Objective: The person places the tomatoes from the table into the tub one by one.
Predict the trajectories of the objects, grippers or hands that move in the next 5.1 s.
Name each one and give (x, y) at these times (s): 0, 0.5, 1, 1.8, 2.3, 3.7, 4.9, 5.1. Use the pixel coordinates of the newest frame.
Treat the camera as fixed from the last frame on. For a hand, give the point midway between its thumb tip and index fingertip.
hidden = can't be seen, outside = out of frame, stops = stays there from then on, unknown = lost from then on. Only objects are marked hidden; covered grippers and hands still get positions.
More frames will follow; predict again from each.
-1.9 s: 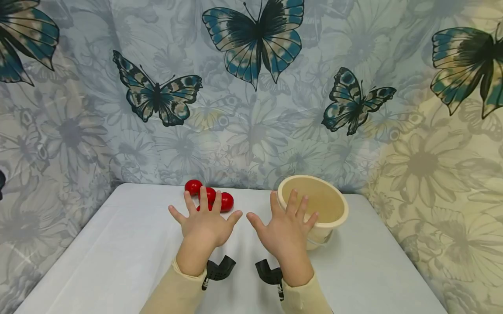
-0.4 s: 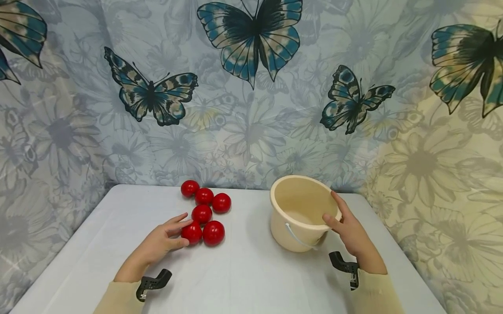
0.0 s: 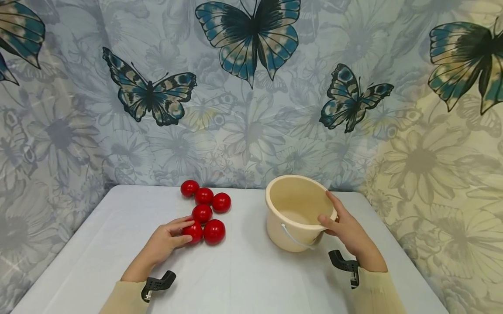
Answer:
red tomato: (193, 232) (192, 233) (183, 228) (209, 196) (242, 184) (284, 189) (287, 214) (287, 214)
left hand: (200, 231) (199, 230) (187, 223) (212, 189) (244, 179) (286, 183) (278, 187) (272, 192)

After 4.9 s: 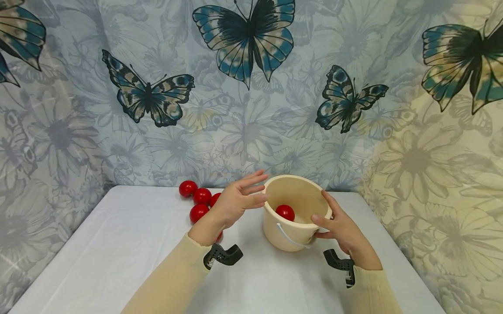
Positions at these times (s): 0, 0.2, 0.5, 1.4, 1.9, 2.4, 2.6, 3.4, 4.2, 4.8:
left hand: (274, 186) (268, 191) (247, 197) (198, 225) (199, 231) (207, 230) (210, 229) (224, 227) (228, 228) (227, 223)

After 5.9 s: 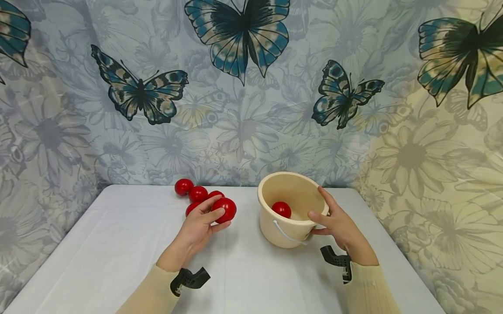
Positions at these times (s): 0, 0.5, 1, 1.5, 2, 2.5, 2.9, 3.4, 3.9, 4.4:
red tomato: (224, 210) (233, 200) (250, 189) (265, 186) (271, 193) hidden hidden hidden hidden hidden
left hand: (229, 201) (239, 191) (259, 183) (276, 183) (283, 189) (283, 189) (283, 191) (279, 194) (248, 201) (201, 201)

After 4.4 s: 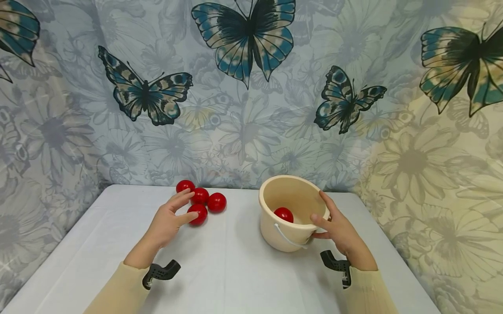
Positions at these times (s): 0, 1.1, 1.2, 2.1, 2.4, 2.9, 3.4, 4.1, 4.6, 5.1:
cream plastic bucket: (293, 214) (285, 216) (283, 217) stops
red tomato: (197, 215) (197, 213) (197, 213) (196, 216) (194, 215) (193, 203) (200, 197) (227, 195) (240, 193) (249, 195)
left hand: (203, 203) (203, 210) (204, 210) (202, 212) (197, 210) (193, 197) (201, 191) (230, 191) (245, 188) (256, 190)
right hand: (322, 203) (315, 206) (313, 206) (308, 208) stops

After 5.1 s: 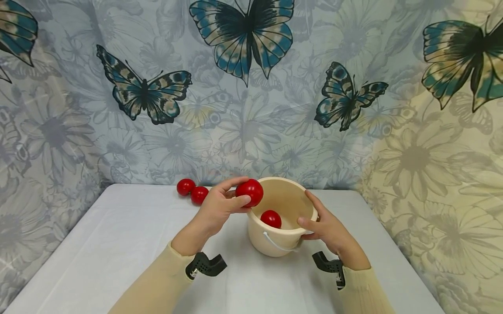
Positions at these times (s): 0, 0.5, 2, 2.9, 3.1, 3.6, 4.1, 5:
red tomato: (249, 193) (261, 194) (264, 218) stops
left hand: (256, 188) (269, 188) (284, 190) (252, 210) (236, 218) (187, 223) (172, 204) (188, 181)

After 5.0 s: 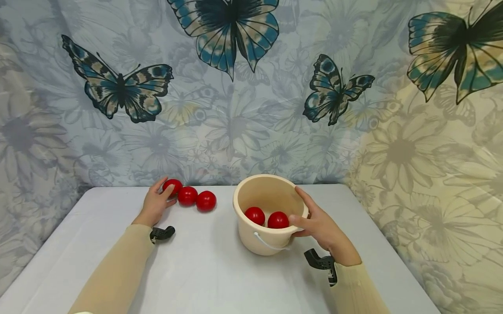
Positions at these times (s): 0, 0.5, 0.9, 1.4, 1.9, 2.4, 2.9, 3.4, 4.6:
red tomato: (172, 188) (172, 189) (168, 190) (163, 188) (163, 189) (171, 186) (191, 185) (207, 187) (255, 192)
left hand: (174, 181) (175, 183) (170, 184) (163, 183) (161, 184) (169, 180) (192, 178) (209, 181) (262, 187)

